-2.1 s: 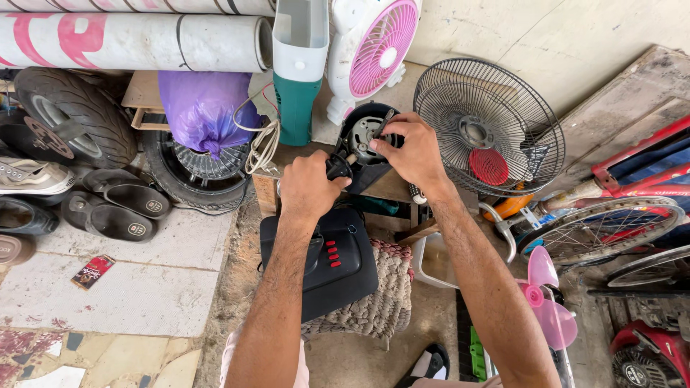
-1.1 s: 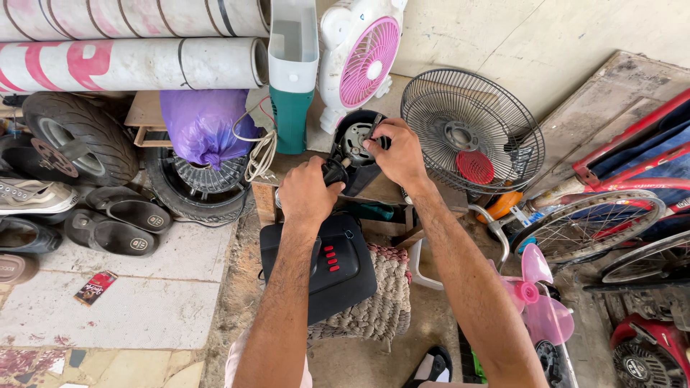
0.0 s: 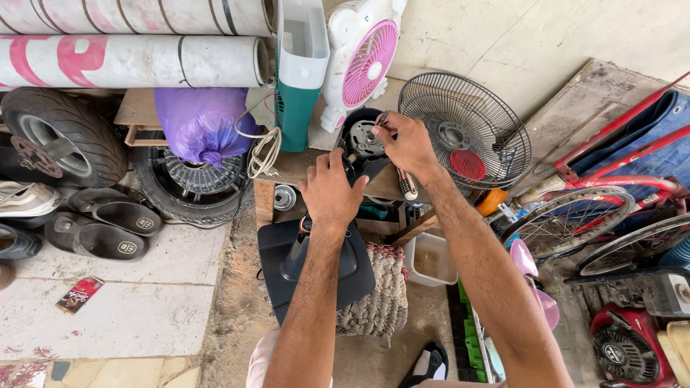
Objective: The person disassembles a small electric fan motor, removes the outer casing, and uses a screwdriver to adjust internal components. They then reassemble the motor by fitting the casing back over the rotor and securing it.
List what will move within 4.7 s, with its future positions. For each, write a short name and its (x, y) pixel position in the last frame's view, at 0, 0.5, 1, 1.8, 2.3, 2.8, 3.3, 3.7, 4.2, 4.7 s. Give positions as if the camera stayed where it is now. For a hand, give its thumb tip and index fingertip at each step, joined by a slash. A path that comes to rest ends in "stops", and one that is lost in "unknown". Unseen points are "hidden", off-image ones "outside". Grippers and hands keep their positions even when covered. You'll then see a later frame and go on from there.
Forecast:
black fan base with stand and red buttons: (317, 266) (315, 266) (315, 269) (332, 284) (352, 285) (351, 282) (334, 266) (318, 273) (315, 274) (312, 276)
left hand: (364, 182)/(337, 153) (365, 183)/(337, 154) (368, 184)/(338, 154) (358, 195)/(339, 163) (350, 223)/(334, 197) (352, 219)/(342, 198) (329, 220)/(310, 199) (318, 228)/(299, 194) (321, 228)/(299, 208) (326, 233)/(298, 227)
right hand: (375, 131)/(379, 127) (373, 129)/(387, 134) (372, 130)/(378, 129) (396, 131)/(395, 119) (424, 171)/(421, 156) (439, 198)/(434, 181) (407, 232)/(400, 212) (356, 248)/(347, 219) (319, 221)/(292, 202) (335, 217)/(309, 194)

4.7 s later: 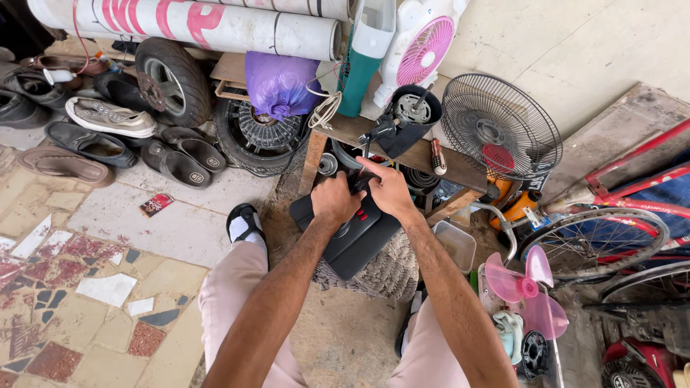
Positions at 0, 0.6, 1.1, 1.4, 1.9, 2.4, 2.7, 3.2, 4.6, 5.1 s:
left hand: (365, 196)/(342, 185) (359, 204)/(346, 181) (362, 198)/(350, 185) (362, 198)/(349, 186) (370, 182)/(348, 158) (371, 153)/(356, 128) (369, 155)/(363, 138) (376, 156)/(366, 145) (388, 153)/(375, 151) (388, 154)/(375, 150)
right hand: (376, 181)/(359, 156) (369, 178)/(359, 164) (364, 173)/(359, 166) (366, 171)/(361, 165) (382, 155)/(382, 145) (386, 141)/(428, 118) (387, 138)/(431, 119) (395, 143)/(434, 117) (402, 151)/(428, 124) (408, 147)/(431, 126)

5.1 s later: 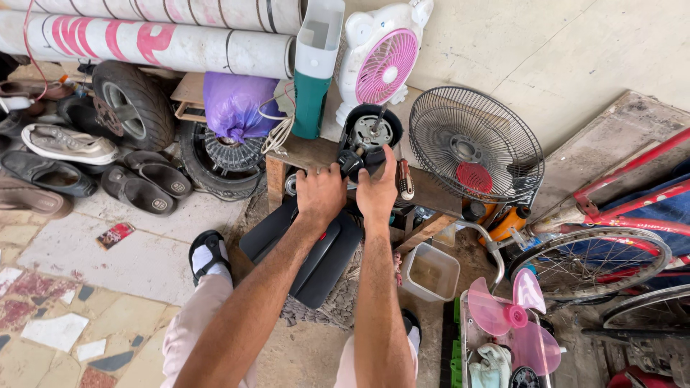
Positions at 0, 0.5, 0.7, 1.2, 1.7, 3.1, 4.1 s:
left hand: (345, 180)/(331, 176) (354, 181)/(333, 183) (356, 182)/(336, 188) (357, 180)/(338, 191) (355, 185)/(337, 187) (359, 187)/(338, 186) (363, 186)/(344, 181)
right hand: (364, 171)/(388, 147) (370, 149)/(379, 132) (371, 147)/(378, 135) (369, 145)/(376, 137) (372, 148)/(381, 140) (382, 148)/(387, 139) (417, 135)/(415, 132)

